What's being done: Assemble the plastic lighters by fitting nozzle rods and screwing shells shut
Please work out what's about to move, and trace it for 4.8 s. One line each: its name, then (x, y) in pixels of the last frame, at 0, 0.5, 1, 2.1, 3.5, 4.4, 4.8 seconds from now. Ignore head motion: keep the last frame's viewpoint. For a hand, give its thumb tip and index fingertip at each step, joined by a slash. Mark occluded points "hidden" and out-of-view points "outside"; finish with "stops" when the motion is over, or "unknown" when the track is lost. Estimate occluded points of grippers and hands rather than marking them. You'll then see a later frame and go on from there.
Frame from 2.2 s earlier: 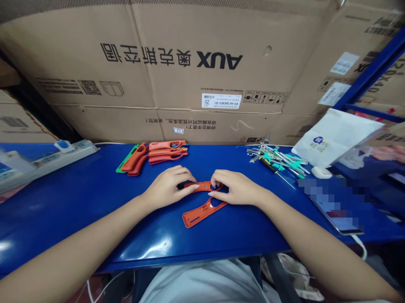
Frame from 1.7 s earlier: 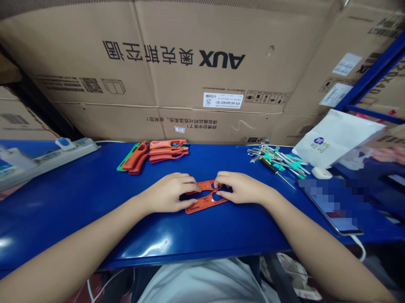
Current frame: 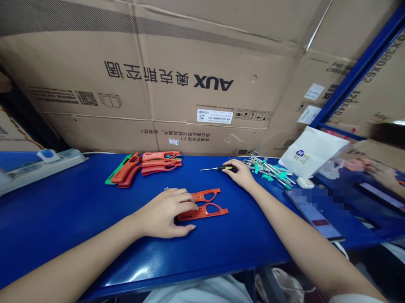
orange slotted lighter shell half: (202, 212) (202, 212) (202, 212) (202, 212) (202, 212) (202, 212) (194, 205)
metal nozzle rod with teal tip and wires: hidden hidden (265, 169) (243, 164) (227, 179) (218, 174) (220, 179)
left hand: (193, 227)/(199, 213) (190, 222)/(198, 214) (190, 220)/(203, 209) (191, 218)/(204, 211) (171, 179)/(170, 180) (200, 220)/(211, 206) (194, 203)/(200, 189)
right hand: (222, 169)/(223, 166) (231, 160)/(231, 155) (265, 173)/(264, 172) (238, 167)/(238, 164) (224, 182)/(223, 183) (217, 178)/(214, 178) (218, 181)/(220, 181)

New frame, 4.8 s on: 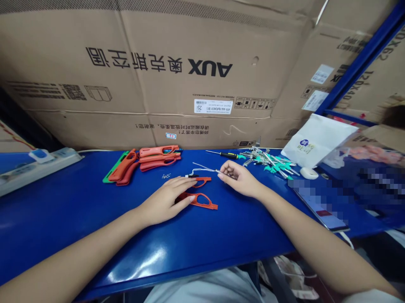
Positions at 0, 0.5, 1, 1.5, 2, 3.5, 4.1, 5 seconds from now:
metal nozzle rod with teal tip and wires: (221, 173) (215, 179) (215, 187) (218, 202) (219, 198) (215, 203) (210, 208) (213, 206)
left hand: (195, 198)/(200, 184) (193, 194)/(189, 173) (190, 191)/(193, 187) (193, 199)/(195, 200) (193, 199)/(195, 197) (194, 203)/(196, 204) (192, 206)/(195, 207) (193, 208)/(196, 207)
right hand: (218, 176)/(221, 175) (216, 178)/(219, 186) (214, 189)/(214, 192) (219, 205)/(223, 206) (220, 199)/(224, 201) (210, 204)/(216, 204) (208, 212)/(208, 213) (214, 208)/(211, 208)

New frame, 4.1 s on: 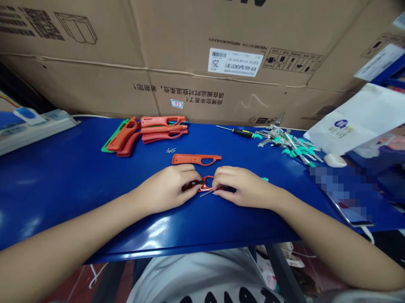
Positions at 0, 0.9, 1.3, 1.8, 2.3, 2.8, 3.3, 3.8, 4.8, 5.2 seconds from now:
metal nozzle rod with teal tip and wires: (218, 189) (222, 187) (222, 187) (219, 188) (218, 189) (218, 188) (219, 189) (227, 186) (225, 189) (221, 188)
left hand: (199, 185)/(202, 186) (199, 188)/(203, 187) (199, 185)/(203, 185) (198, 185)/(202, 187) (202, 185)/(204, 187) (202, 185)/(204, 187) (203, 185)/(204, 186) (205, 186)/(209, 185) (201, 197)/(210, 184) (200, 192)/(209, 178)
right hand: (216, 193)/(215, 194) (223, 189)/(220, 189) (224, 188)/(229, 190) (218, 188)/(217, 191) (217, 189)/(216, 191) (218, 186)/(218, 188) (219, 187)/(217, 188) (215, 186)/(215, 186) (218, 186)/(206, 188) (214, 184)/(210, 184)

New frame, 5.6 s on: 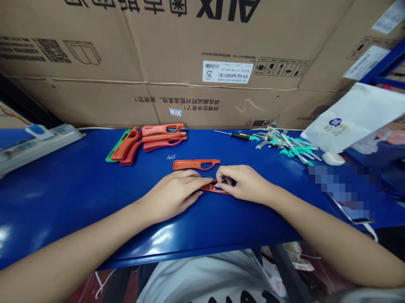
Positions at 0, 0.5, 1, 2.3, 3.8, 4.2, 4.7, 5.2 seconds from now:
metal nozzle rod with teal tip and wires: (227, 191) (230, 194) (242, 191) (242, 191) (242, 191) (242, 191) hidden hidden
teal plastic trigger: hidden hidden hidden (253, 149) (218, 182) (216, 182) (216, 185) (216, 190)
left hand: (201, 190)/(213, 183) (203, 195)/(215, 184) (202, 193)/(213, 186) (204, 200)/(212, 199) (204, 198)/(209, 191) (204, 197)/(207, 193) (204, 196)/(209, 192) (204, 197)/(209, 196)
right hand: (218, 184)/(221, 185) (223, 182)/(226, 182) (228, 159)/(227, 161) (258, 152)/(244, 149) (223, 186)/(227, 186) (220, 187)/(224, 187) (218, 190)/(225, 189) (220, 194)/(224, 194)

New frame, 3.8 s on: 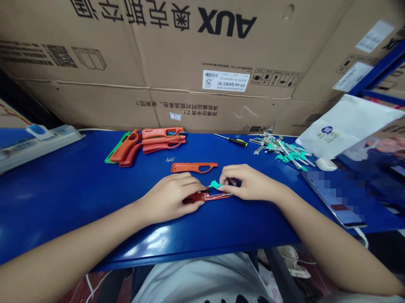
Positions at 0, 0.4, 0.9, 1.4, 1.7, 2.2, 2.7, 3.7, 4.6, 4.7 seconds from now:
teal plastic trigger: (215, 185) (213, 184) (212, 188) (213, 193) (213, 193) (212, 189) (212, 190) (212, 188) (208, 192) (208, 192)
right hand: (220, 189)/(224, 189) (217, 190)/(221, 189) (215, 192)/(221, 192) (217, 197)/(220, 197) (217, 197)/(221, 196) (216, 193)/(219, 193) (217, 195)/(220, 194) (219, 192)/(220, 194) (218, 195)/(217, 199) (217, 195)/(217, 199)

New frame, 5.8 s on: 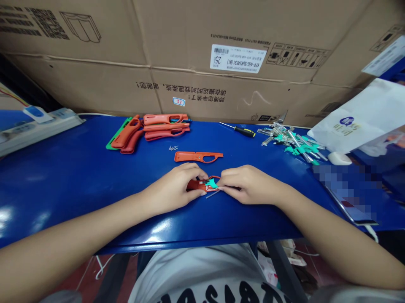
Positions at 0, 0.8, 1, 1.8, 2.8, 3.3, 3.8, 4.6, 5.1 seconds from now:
small clear plastic valve part: hidden hidden hidden (268, 141) (227, 165) (225, 162) (215, 170) (197, 163) (203, 171)
left hand: (203, 190)/(209, 183) (203, 191)/(213, 184) (205, 190)/(215, 184) (197, 191)/(209, 179) (199, 190)/(217, 183) (202, 192)/(218, 180) (214, 181)/(219, 170) (202, 172)/(208, 172) (207, 172)/(209, 182)
right hand: (221, 189)/(221, 194) (216, 185)/(219, 187) (216, 186)/(221, 187) (269, 145)/(264, 140) (229, 168)/(228, 166) (222, 171)/(222, 163) (214, 178)/(213, 170) (220, 189)/(219, 190) (211, 180)/(216, 177)

